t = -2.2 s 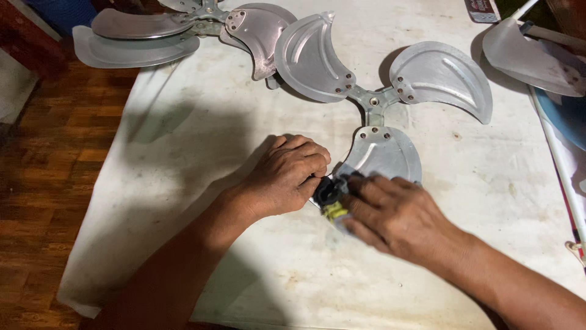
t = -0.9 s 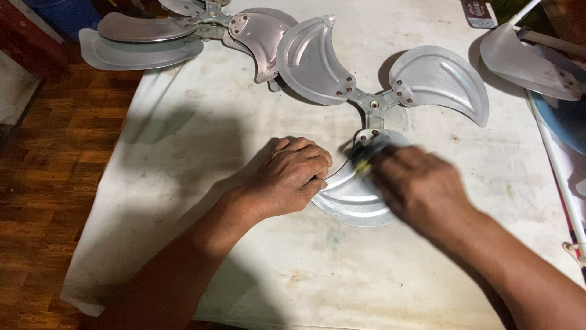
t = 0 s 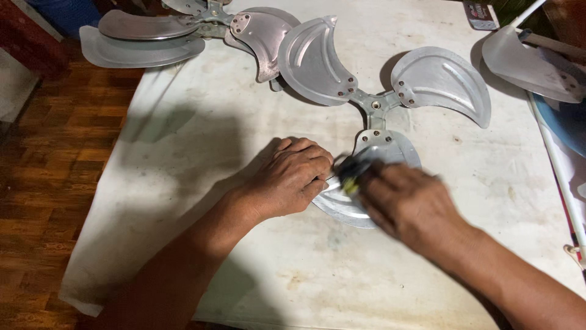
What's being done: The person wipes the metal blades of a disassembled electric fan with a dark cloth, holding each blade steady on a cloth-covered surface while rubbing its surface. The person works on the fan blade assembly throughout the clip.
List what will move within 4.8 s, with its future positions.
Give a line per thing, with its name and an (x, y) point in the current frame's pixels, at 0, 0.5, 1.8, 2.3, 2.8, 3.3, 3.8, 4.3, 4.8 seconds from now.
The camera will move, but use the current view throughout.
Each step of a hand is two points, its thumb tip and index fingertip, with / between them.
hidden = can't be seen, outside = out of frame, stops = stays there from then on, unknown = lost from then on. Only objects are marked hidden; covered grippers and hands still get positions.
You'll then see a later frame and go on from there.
dark gray and yellow cloth: (355, 174) (388, 139) (399, 165) (388, 143) (375, 156) (345, 188) (338, 200) (370, 164) (397, 141)
right hand: (361, 199)/(368, 184) (389, 163)/(401, 151) (390, 199)/(405, 190) (396, 167)/(406, 151) (376, 183)/(383, 169) (358, 212)/(361, 196) (351, 228)/(351, 207) (372, 191)/(379, 176) (405, 163)/(413, 143)

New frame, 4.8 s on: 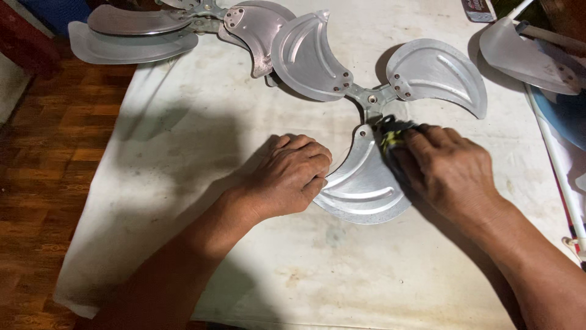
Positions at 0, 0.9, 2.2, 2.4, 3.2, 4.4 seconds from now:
dark gray and yellow cloth: (394, 136) (406, 129) (367, 154) (371, 154) (366, 153) (376, 144)
left hand: (320, 178)/(321, 176) (317, 152)/(315, 136) (321, 181)/(321, 163) (333, 189)/(332, 164) (327, 190)/(326, 169) (326, 187)/(326, 170)
right hand: (402, 158)/(411, 137) (416, 155)/(426, 128) (372, 180)/(378, 162) (375, 181)/(379, 163) (372, 180)/(376, 163) (384, 170)/(389, 152)

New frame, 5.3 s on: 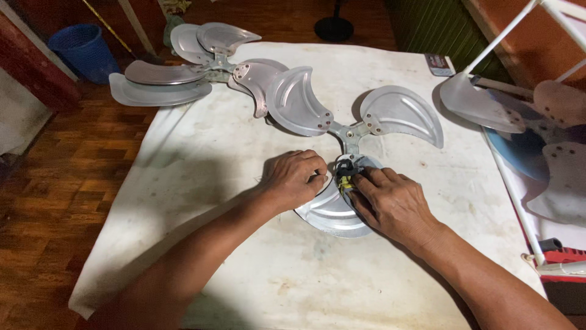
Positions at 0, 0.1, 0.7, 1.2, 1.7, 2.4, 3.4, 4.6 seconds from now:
dark gray and yellow cloth: (349, 176) (350, 176) (344, 187) (337, 200) (349, 189) (340, 210) (344, 202) (334, 214)
left hand: (321, 178)/(321, 175) (325, 176)/(323, 172) (323, 193)/(325, 182) (323, 198)/(325, 187) stops
right hand: (354, 197)/(357, 179) (354, 197)/(358, 179) (351, 209)/(354, 192) (346, 224)/(351, 211) (353, 217)/(356, 201) (353, 232)/(353, 215) (357, 227)/(359, 210) (347, 237)/(346, 221)

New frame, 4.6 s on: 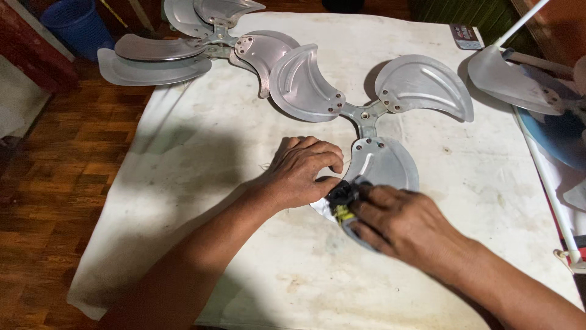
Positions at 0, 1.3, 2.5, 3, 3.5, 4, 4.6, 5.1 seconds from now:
dark gray and yellow cloth: (345, 203) (384, 150) (369, 166) (373, 163) (380, 154) (385, 151) (378, 157) (389, 150)
right hand: (359, 227)/(358, 211) (392, 170)/(396, 156) (375, 193)/(377, 174) (377, 190)/(381, 171) (383, 179)/(393, 165) (391, 175)/(401, 161) (380, 183)/(388, 170) (393, 173)/(402, 159)

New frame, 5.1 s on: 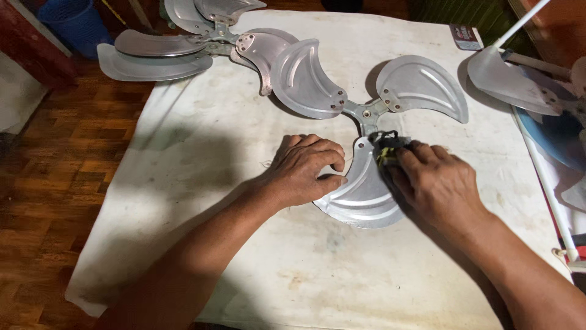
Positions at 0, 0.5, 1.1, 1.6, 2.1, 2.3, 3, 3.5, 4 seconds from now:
dark gray and yellow cloth: (388, 148) (388, 147) (389, 147) (383, 150) (378, 152) (359, 177) (381, 150) (385, 153) (384, 147)
right hand: (392, 171)/(401, 158) (392, 168)/(402, 154) (393, 167)/(401, 155) (391, 171)/(395, 152) (387, 176)/(388, 156) (373, 197)/(372, 178) (389, 174)/(393, 156) (391, 175)/(398, 152) (391, 169)/(396, 150)

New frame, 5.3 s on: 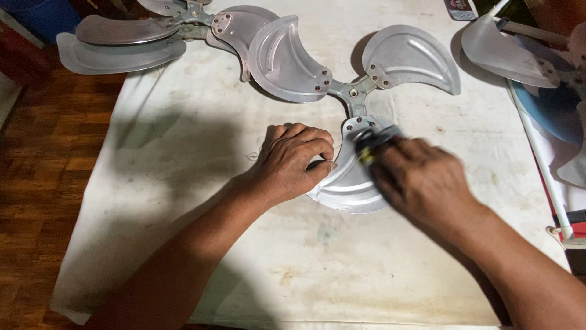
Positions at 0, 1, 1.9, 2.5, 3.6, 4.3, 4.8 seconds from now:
dark gray and yellow cloth: (374, 147) (329, 199) (386, 133) (390, 131) (408, 117) (376, 144) (381, 138)
left hand: (327, 169)/(325, 162) (327, 167)/(325, 160) (326, 165)/(326, 160) (327, 165)/(326, 160) (355, 185)/(354, 166) (330, 163)/(327, 143) (341, 183)/(339, 148)
right hand: (375, 173)/(382, 156) (342, 224)/(345, 204) (391, 153)/(401, 137) (392, 151)/(402, 136) (414, 137)/(422, 115) (381, 167)/(385, 151) (386, 160)/(396, 132)

